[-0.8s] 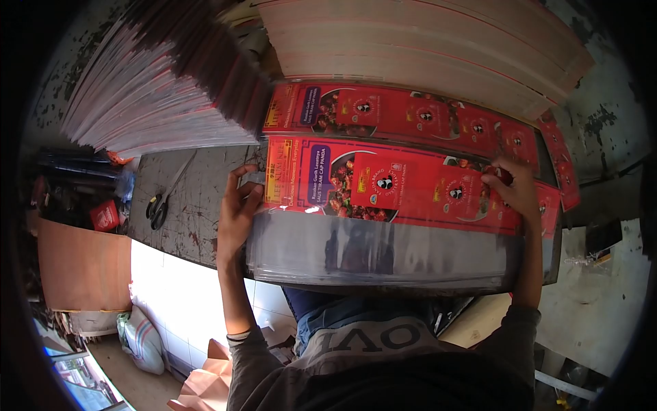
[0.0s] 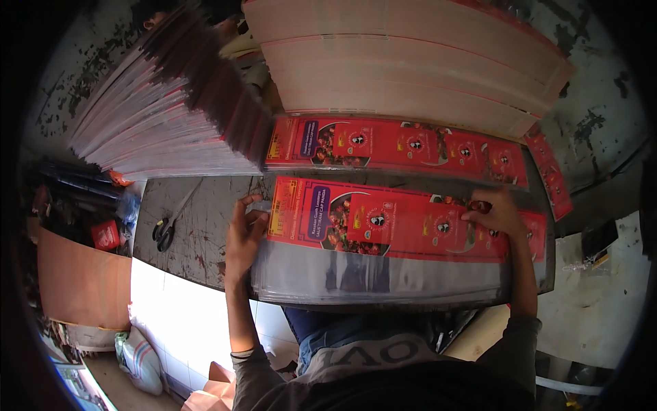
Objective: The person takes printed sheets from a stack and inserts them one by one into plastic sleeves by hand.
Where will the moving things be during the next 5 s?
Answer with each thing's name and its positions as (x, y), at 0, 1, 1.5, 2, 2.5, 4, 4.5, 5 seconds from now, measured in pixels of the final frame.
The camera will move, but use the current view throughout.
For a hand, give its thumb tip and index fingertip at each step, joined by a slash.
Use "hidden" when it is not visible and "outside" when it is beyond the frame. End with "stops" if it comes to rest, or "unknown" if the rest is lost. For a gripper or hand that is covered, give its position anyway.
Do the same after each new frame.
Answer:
red printed sheet: (402, 222) (410, 230) (404, 230) (404, 235) (405, 244) stops
clear plastic sleeve: (395, 269) (395, 269) (398, 259) (397, 261) (402, 256) (405, 257) (404, 254) (400, 253)
left hand: (263, 216)/(259, 198) (304, 226)/(294, 189) (300, 223)/(293, 192) (296, 220)/(290, 196) (292, 217)/(290, 203) (299, 231)/(299, 213) (306, 238)/(305, 212) (300, 229)/(290, 213)
right hand: (463, 219)/(476, 207) (499, 235)/(514, 209) (499, 231)/(514, 208) (499, 231)/(515, 210) (499, 231)/(516, 211) (502, 232)/(521, 226) (501, 231)/(520, 225) (516, 224)/(527, 221)

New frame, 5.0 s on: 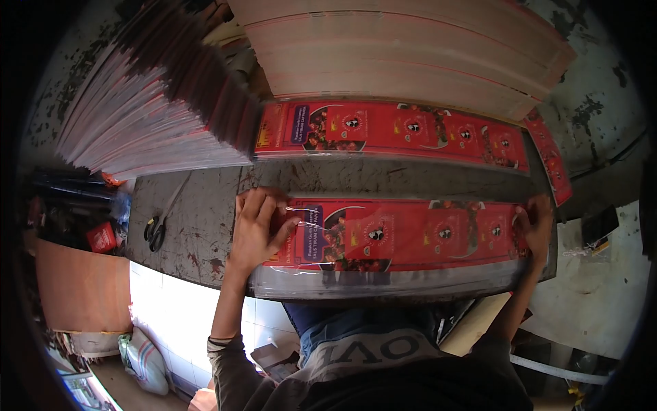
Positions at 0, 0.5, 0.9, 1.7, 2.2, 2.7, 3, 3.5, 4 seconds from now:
red printed sheet: (403, 234) (403, 239) (402, 245) (403, 246) (411, 253) (413, 278) (405, 291) (411, 151) (400, 134)
clear plastic sleeve: (402, 246) (403, 249) (402, 254) (403, 254) (411, 261) (413, 282) (405, 293) (414, 157) (400, 136)
left hand: (294, 221)/(283, 205) (294, 217)/(280, 209) (294, 213)/(280, 209) (285, 209)/(273, 205) (267, 235)/(251, 230) (239, 285)/(241, 246) (256, 322)/(282, 294) (253, 127)/(231, 107) (316, 170)/(324, 135)
right hand: (518, 210)/(530, 207) (520, 208)/(531, 210) (518, 205)/(529, 209) (522, 201)/(530, 207) (562, 220)/(564, 220) (579, 247)/(579, 235) (573, 261)/(572, 246) (563, 158)/(554, 153) (528, 143)/(524, 141)

